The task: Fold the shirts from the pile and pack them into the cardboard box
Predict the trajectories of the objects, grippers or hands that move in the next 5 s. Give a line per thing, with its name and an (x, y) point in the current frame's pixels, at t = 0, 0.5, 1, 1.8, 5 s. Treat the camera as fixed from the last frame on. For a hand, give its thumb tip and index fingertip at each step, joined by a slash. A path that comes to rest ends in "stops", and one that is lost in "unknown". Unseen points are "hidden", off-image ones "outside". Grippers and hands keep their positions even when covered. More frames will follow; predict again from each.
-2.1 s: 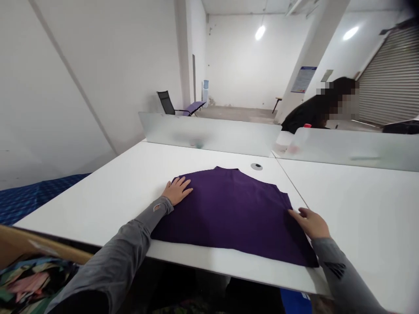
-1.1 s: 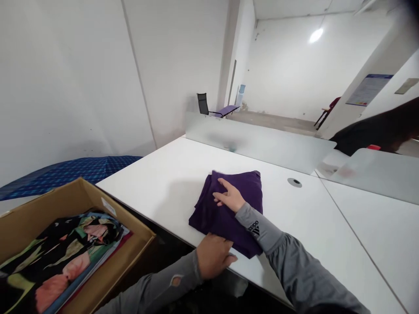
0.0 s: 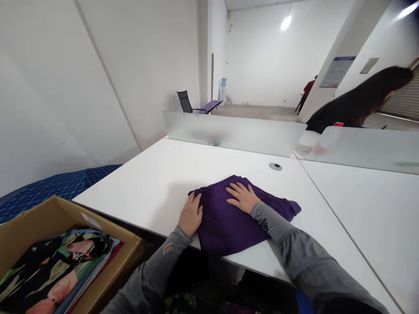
purple shirt: (234, 215) (234, 212) (238, 215) outside (77, 283)
stack of folded shirts with black floral shirt: (60, 270) (60, 270) (60, 270) (60, 270) outside
left hand: (200, 204)/(202, 193) (198, 203)/(189, 205) (209, 207)/(206, 199) outside (51, 278)/(45, 280)
right hand: (229, 199)/(227, 187) (265, 192)/(270, 186) unknown

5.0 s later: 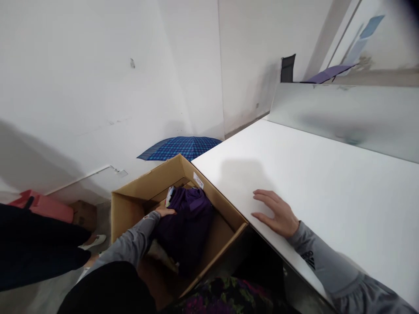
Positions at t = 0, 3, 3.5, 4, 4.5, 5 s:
left hand: (177, 213)/(174, 212) outside unknown

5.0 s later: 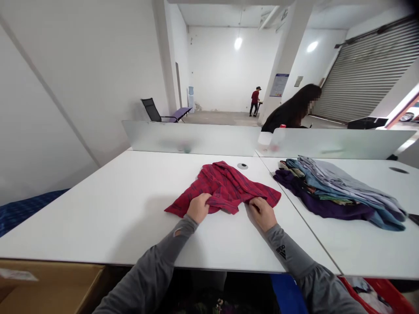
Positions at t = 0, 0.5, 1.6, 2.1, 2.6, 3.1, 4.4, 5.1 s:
red plaid shirt: (223, 188) (223, 207) (237, 194) (214, 208) (209, 209) (208, 206) (212, 214) (215, 214)
left hand: (207, 203)/(213, 199) (185, 245)/(194, 230) (153, 88)/(153, 84) (193, 182)/(183, 185) (137, 162)/(137, 170) (174, 219)/(167, 222) (187, 238)/(191, 229) (183, 180)/(185, 178)
right hand: (248, 205)/(245, 203) (236, 209)/(225, 200) (333, 83)/(324, 88) (244, 168)/(244, 163) (283, 174)/(285, 176) (240, 239)/(232, 231) (234, 239)/(226, 234) (238, 180)/(237, 177)

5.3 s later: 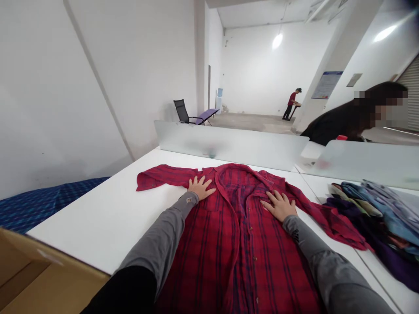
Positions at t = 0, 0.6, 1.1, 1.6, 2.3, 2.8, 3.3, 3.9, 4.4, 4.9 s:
red plaid shirt: (239, 235) (236, 230) (238, 227) (239, 228) (243, 227) (240, 223) (237, 225) (239, 230) (239, 229) (232, 235)
left hand: (215, 189)/(212, 179) (214, 176)/(213, 175) (228, 167)/(228, 168) (223, 178)/(224, 173) (223, 181)/(220, 173) (235, 193)/(235, 183) (235, 190)/(232, 177) (236, 182)/(234, 174) (241, 190)/(237, 183) outside/(262, 297)
right hand: (264, 201)/(267, 190) (261, 195)/(263, 188) (266, 194)/(263, 192) (270, 194)/(266, 190) (270, 178)/(269, 180) (255, 163)/(257, 164) (247, 175)/(247, 173) (255, 194)/(257, 188) stops

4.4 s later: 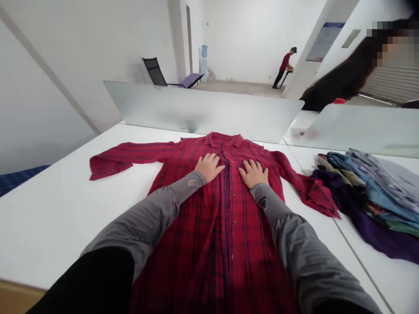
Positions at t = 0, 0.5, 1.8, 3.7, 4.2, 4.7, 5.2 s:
red plaid shirt: (223, 209) (213, 219) (221, 253) (220, 211) (223, 221) (225, 223) (229, 224)
left hand: (224, 168)/(220, 160) outside/(242, 287) outside (229, 154)/(226, 142) (244, 176)/(241, 163) (249, 177)/(246, 167) (252, 175)/(249, 164)
right hand: (239, 169)/(243, 161) (241, 168)/(242, 162) outside unknown

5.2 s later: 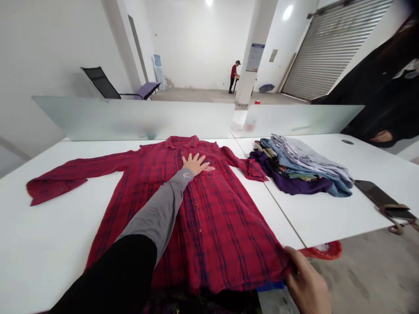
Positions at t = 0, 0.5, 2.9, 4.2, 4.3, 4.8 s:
red plaid shirt: (193, 205) (188, 204) (186, 195) (182, 197) (182, 197) (186, 198)
left hand: (208, 164)/(205, 155) (209, 214)/(212, 195) (193, 222)/(197, 198) (62, 134)/(54, 128) (66, 133)/(57, 126) (163, 166)/(163, 166)
right hand: (291, 267)/(285, 250) (264, 263)/(257, 247) (205, 161)/(204, 155) (183, 177)/(182, 169) (183, 176)/(182, 169) (206, 156)/(209, 151)

